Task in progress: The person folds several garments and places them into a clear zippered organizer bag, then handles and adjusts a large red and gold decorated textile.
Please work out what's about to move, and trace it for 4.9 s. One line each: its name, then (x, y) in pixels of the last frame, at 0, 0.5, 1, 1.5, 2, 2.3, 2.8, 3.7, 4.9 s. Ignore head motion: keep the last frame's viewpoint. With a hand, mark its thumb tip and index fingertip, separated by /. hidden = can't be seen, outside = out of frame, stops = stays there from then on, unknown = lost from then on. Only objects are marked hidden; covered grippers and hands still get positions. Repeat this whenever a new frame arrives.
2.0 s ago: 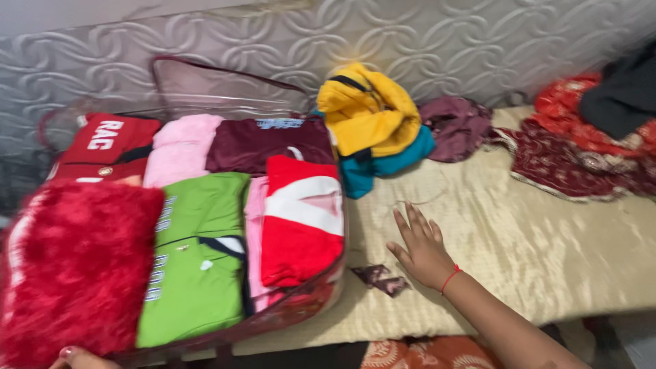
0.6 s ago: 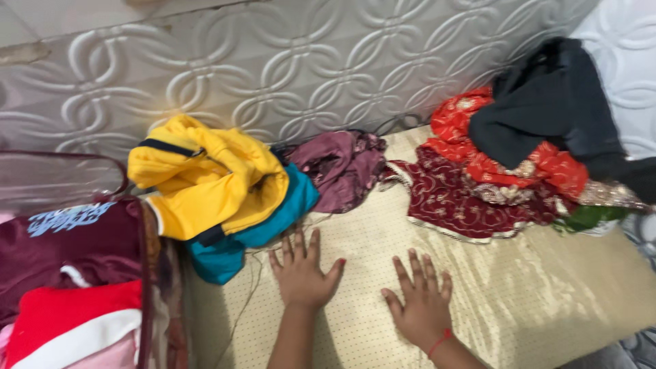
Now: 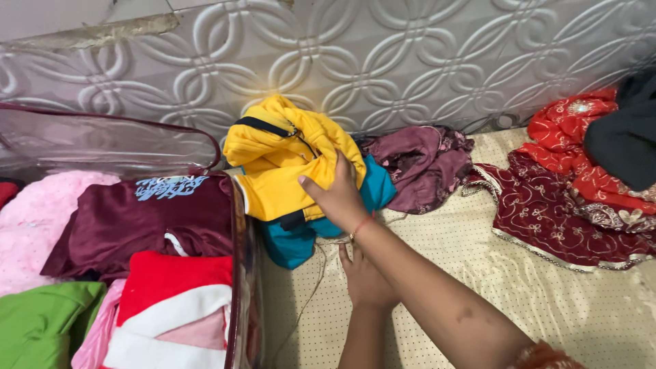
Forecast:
dark grey zip hoodie: (627, 138) (627, 138) (601, 219) outside outside outside (462, 362) (426, 319) outside
left hand: (412, 265)/(381, 223) (408, 258)/(381, 229) (411, 261)/(385, 231) (455, 317)/(445, 272) (578, 336)/(560, 278) outside/(571, 349) (361, 263)/(331, 219) outside (350, 258)/(314, 224)
right hand: (305, 182)/(341, 146) (556, 178)/(566, 158) (464, 330)/(465, 328) outside outside outside (555, 265)/(566, 231) (608, 293)/(614, 284) (437, 277)/(446, 243)

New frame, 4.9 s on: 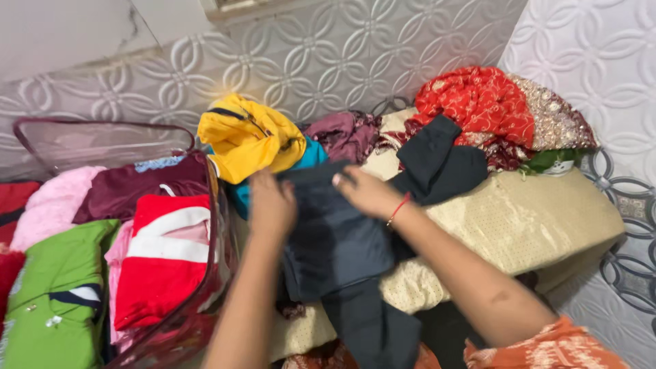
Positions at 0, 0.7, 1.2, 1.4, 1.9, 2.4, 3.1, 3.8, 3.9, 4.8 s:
dark grey zip hoodie: (333, 236) (328, 230) (326, 232) (326, 232) (326, 232) (371, 294) (359, 277) (311, 220) (311, 220) (322, 234)
dark grey child's pants: (439, 164) (439, 164) (436, 170) (436, 142) (394, 134) (331, 180) (338, 196) (332, 259) (325, 257) (339, 258)
left hand: (286, 183)/(262, 168) (331, 249)/(315, 229) (332, 246)/(317, 227) (331, 250)/(316, 231) (306, 213)/(292, 204) (305, 237)/(310, 207) (291, 262)/(299, 245) (255, 244)/(278, 239) (264, 268)/(272, 259) (287, 343)/(282, 337)
right hand: (335, 180)/(344, 168) (355, 236)/(355, 219) (462, 173)/(467, 178) (454, 136)/(460, 117) (421, 79)/(419, 57) (384, 87)/(363, 77) (395, 151)/(390, 122) (353, 242)/(347, 242) (358, 248)/(351, 250) (355, 262)/(359, 297)

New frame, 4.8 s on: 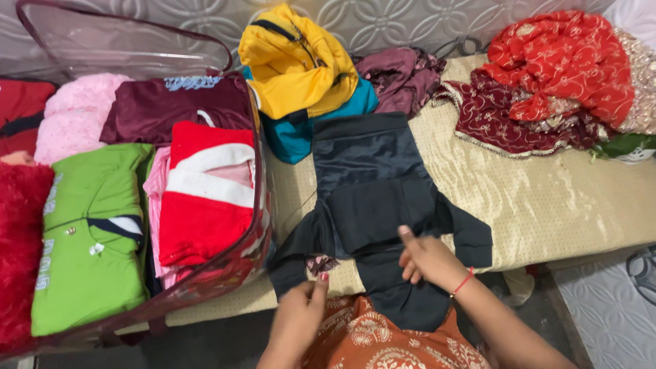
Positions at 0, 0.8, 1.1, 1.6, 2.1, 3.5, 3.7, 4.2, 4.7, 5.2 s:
dark grey zip hoodie: (369, 184) (372, 187) (379, 182) (385, 178) (381, 182) (372, 182) (373, 184) (370, 173) (371, 178) (382, 209)
left hand: (322, 288)/(315, 280) (326, 232)/(321, 225) (359, 221)/(331, 187) (401, 212)/(404, 186) (406, 217)/(399, 200) (367, 211)/(376, 198) (338, 181)/(349, 170) (399, 212)/(394, 179) (396, 210)/(388, 178) (376, 229)/(373, 213)
right hand: (404, 223)/(398, 256) (358, 230)/(355, 203) (364, 227)/(364, 208) (377, 231)/(374, 204) (473, 236)/(480, 211) (414, 230)/(410, 218) (389, 177)/(396, 174) (393, 156)/(398, 159) (388, 142)/(382, 133) (433, 240)/(424, 237)

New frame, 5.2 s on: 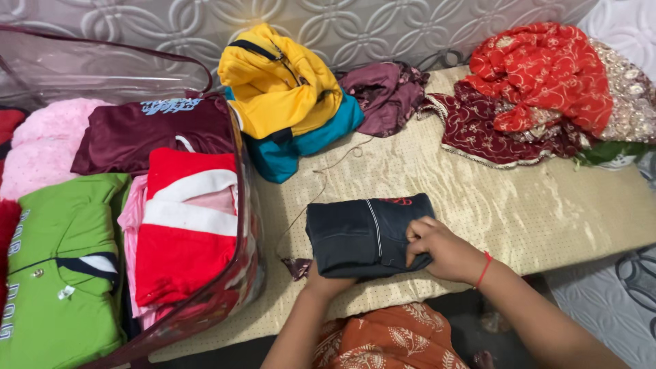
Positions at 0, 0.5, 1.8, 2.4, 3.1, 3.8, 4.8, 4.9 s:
dark grey zip hoodie: (369, 236) (376, 237) (118, 166) outside outside outside outside outside
left hand: (364, 259)/(359, 242) (393, 285)/(387, 231) (155, 230)/(127, 176) outside outside outside outside outside
right hand: (422, 267)/(413, 266) (426, 274)/(421, 262) (192, 186)/(133, 134) (40, 124)/outside (53, 169)/outside outside outside outside

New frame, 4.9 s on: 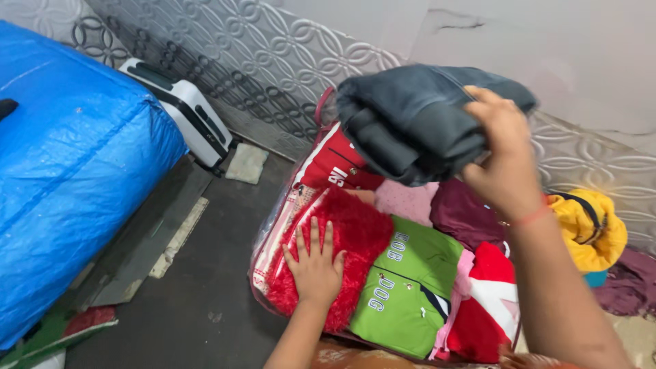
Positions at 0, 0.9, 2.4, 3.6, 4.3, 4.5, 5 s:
dark grey zip hoodie: (425, 121) (363, 154) (372, 162) (396, 158) (382, 110) (302, 183) (281, 223)
clear zippered organizer bag: (390, 241) (390, 241) (390, 241) (382, 211) (386, 213) (392, 209) (381, 208)
left hand: (343, 252)/(327, 222) (357, 213)/(338, 183) (329, 178)/(313, 159) (274, 200)/(275, 191) (278, 196)/(277, 191) (277, 190)/(275, 191) (274, 184)/(272, 184)
right hand: (466, 153)/(467, 116) (398, 170)/(382, 168) (388, 140)/(389, 124) (412, 139)/(409, 134) (381, 132)/(385, 111) (327, 176)/(318, 150) (316, 220)/(287, 219)

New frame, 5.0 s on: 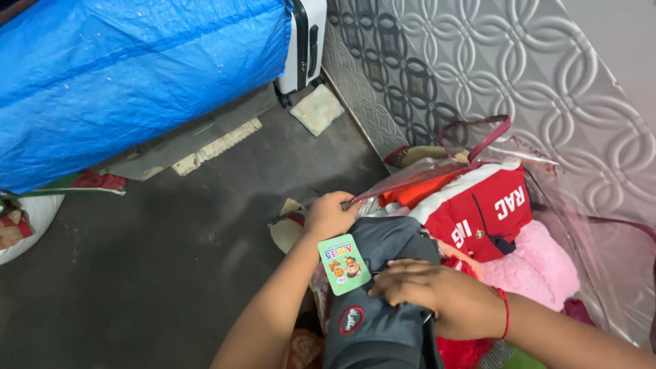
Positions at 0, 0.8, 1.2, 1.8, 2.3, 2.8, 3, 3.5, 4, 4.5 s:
dark grey zip hoodie: (379, 292) (396, 224) (390, 217) (390, 228) (376, 232) (382, 239) (385, 244) (373, 233) (337, 226) (337, 226)
clear zippered organizer bag: (451, 272) (463, 271) (459, 272) (462, 276) (458, 275) (463, 278) (469, 283) (470, 298) (455, 317) (455, 317)
left hand: (360, 203)/(354, 199) (363, 204)/(360, 207) (362, 207)/(362, 202) (383, 212)/(381, 209) (371, 213)/(370, 200) (395, 199)/(398, 191) (394, 211)/(395, 205) (382, 221)/(385, 188) (453, 364)/(471, 313) (439, 338)/(462, 307)
right hand: (426, 312)/(396, 300) (390, 251)/(361, 235) (364, 247)/(349, 233) (365, 266)/(352, 261) (373, 270)/(349, 246) (369, 278)/(351, 259) (363, 286)/(341, 266) (357, 286)/(341, 258) outside outside

